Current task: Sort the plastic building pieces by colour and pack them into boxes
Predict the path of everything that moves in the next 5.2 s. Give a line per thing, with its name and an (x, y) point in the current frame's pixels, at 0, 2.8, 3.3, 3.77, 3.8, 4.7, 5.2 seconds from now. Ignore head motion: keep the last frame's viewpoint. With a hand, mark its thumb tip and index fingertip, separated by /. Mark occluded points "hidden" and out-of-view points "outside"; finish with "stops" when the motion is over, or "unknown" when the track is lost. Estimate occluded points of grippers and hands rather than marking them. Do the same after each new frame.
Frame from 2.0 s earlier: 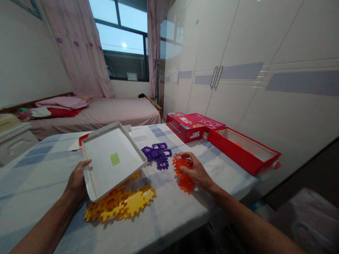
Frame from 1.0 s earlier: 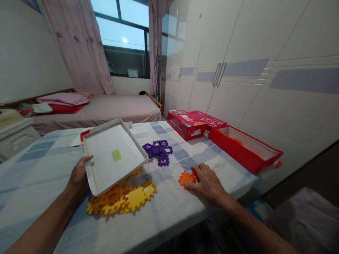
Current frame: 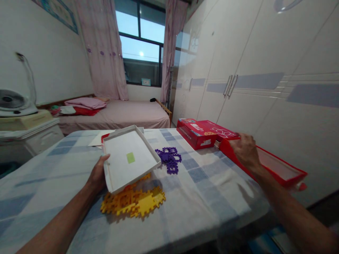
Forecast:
large patterned box lid with white inside: (130, 157) (260, 156) stops
white rectangular box tray: (141, 131) (141, 131) (141, 131) (141, 131) (141, 131) (135, 135) (210, 162)
left hand: (114, 159)/(121, 154) (114, 153)/(125, 154) (112, 152)/(124, 154) (113, 152)/(124, 155) (113, 152)/(124, 155) (114, 151)/(125, 155) (116, 152)/(125, 156)
right hand: (230, 140)/(234, 132) (271, 175)/(293, 166) (259, 174)/(269, 158) (165, 155)/(162, 146) (160, 154)/(156, 145) (143, 139)/(143, 141) (230, 176)/(227, 174)

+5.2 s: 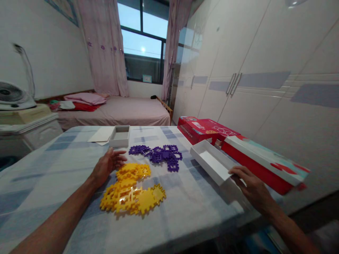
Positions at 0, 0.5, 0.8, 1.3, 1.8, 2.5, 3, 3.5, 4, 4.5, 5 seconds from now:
white rectangular box tray: (213, 162) (229, 162) (230, 161) (225, 160) stops
large bunch of purple pieces: (165, 155) (165, 155) (165, 155) (165, 155) (160, 155) (162, 155) (163, 153) (199, 139) (230, 157) (222, 159) (222, 159)
right hand: (233, 176)/(229, 174) (246, 176)/(241, 173) (248, 174)/(243, 171) (185, 162)/(186, 150) (155, 160)/(161, 148) (155, 160)/(161, 149) (158, 159)/(160, 149) (193, 134)/(199, 131) (223, 144)/(224, 146) (222, 151)/(219, 150) (173, 175)/(174, 154)

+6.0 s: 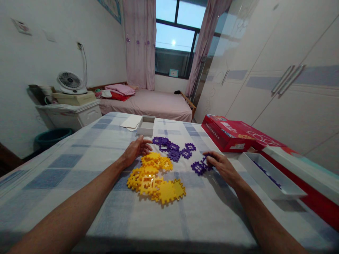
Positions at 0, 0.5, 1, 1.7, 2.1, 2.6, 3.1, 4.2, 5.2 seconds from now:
bunch of purple pieces: (202, 166) (200, 171) (197, 161) (174, 151) (175, 152) (186, 150) (274, 166) (270, 170) hidden
right hand: (207, 157)/(202, 155) (197, 173)/(194, 160) (193, 163)/(193, 161) (170, 157)/(170, 146) (170, 157)/(174, 146) (182, 150)/(188, 142) (266, 159)/(273, 158) (264, 162)/(257, 161) (184, 160)/(187, 153)

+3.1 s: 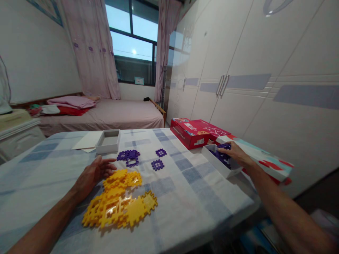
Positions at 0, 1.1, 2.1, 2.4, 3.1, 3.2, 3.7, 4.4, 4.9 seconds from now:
pair of purple pieces: (159, 159) (159, 159) (159, 159) (159, 159) (154, 163) (154, 161) (157, 149) (171, 144) (214, 148)
right hand: (218, 148)/(222, 146) (216, 151)/(212, 151) (155, 169)/(158, 160) (161, 156)/(161, 151) (156, 167)/(157, 160) (156, 166)/(158, 157) (160, 150)/(161, 145) (171, 148)/(172, 140) (213, 149)/(214, 146)

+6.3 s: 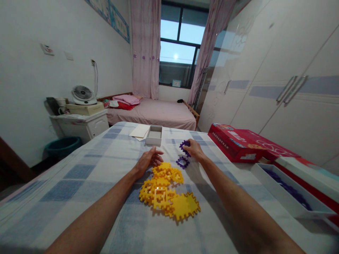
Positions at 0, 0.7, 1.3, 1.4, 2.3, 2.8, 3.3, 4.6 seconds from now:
small bunch of purple pieces: (185, 148) (183, 162) (278, 169) (290, 180) (278, 176) (275, 176) hidden hidden
left hand: (157, 146)/(163, 154) (158, 148)/(163, 155) (158, 148)/(162, 155) (158, 148)/(162, 154) (158, 148)/(162, 155) (158, 148)/(162, 154) (155, 146)/(160, 151) (143, 137)/(140, 133)
right hand: (184, 147)/(184, 144) (182, 165)/(183, 155) (269, 164)/(271, 158) (285, 173)/(284, 168) (283, 183)/(278, 177) (281, 178)/(272, 174) (239, 167)/(233, 164) (217, 175)/(212, 173)

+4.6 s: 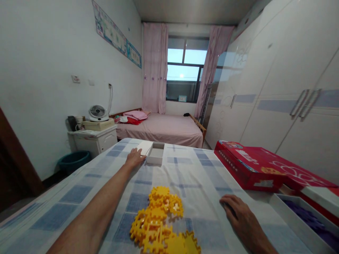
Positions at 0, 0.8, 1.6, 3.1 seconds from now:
small white lid with printed labels: (144, 147) (145, 147) (174, 147) (311, 218)
left hand: (144, 156)/(142, 151) (145, 154)/(139, 151) (160, 157)/(165, 159) (149, 172)/(152, 170)
right hand: (225, 206)/(219, 203) (225, 204)/(219, 204) (225, 203)/(220, 194) (318, 240)/(330, 228)

